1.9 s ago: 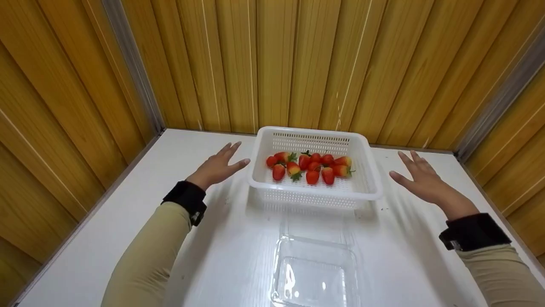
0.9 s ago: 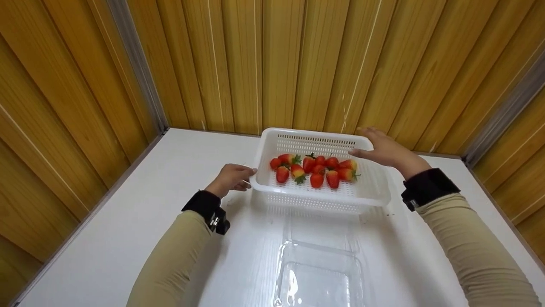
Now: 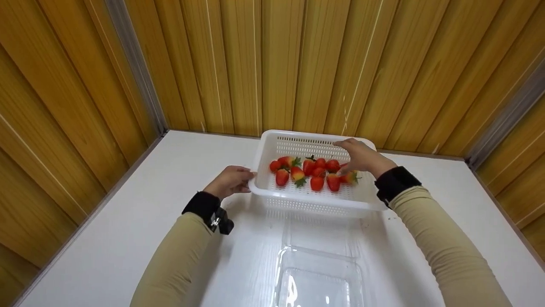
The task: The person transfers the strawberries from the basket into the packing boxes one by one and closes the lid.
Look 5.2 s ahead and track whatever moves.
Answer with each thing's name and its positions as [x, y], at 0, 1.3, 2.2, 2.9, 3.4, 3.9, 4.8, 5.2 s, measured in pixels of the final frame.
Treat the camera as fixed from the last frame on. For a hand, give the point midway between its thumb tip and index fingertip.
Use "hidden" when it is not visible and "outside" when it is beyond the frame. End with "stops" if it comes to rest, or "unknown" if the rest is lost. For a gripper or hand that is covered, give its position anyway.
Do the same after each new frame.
red strawberry with yellow shoulder and green leaves: [333, 182] [333, 182] [333, 184] [336, 187] [337, 188] [338, 187] [332, 165] [332, 162]
right hand: [340, 162] [332, 169] [331, 181] [331, 188] [332, 188] [334, 187] [337, 173] [338, 170]

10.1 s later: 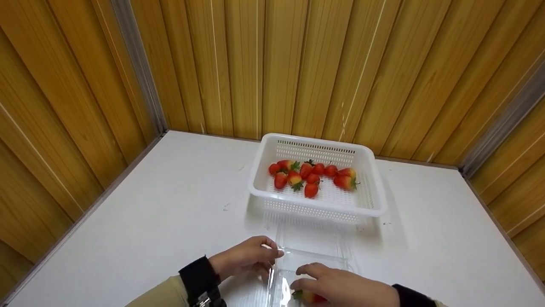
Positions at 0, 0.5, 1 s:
left hand: [285, 255] [267, 213] [261, 195]
right hand: [303, 305] [328, 229] [339, 172]

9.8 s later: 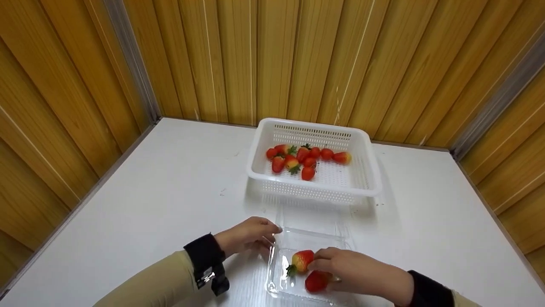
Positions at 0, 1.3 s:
left hand: [284, 236] [258, 175]
right hand: [323, 282] [340, 135]

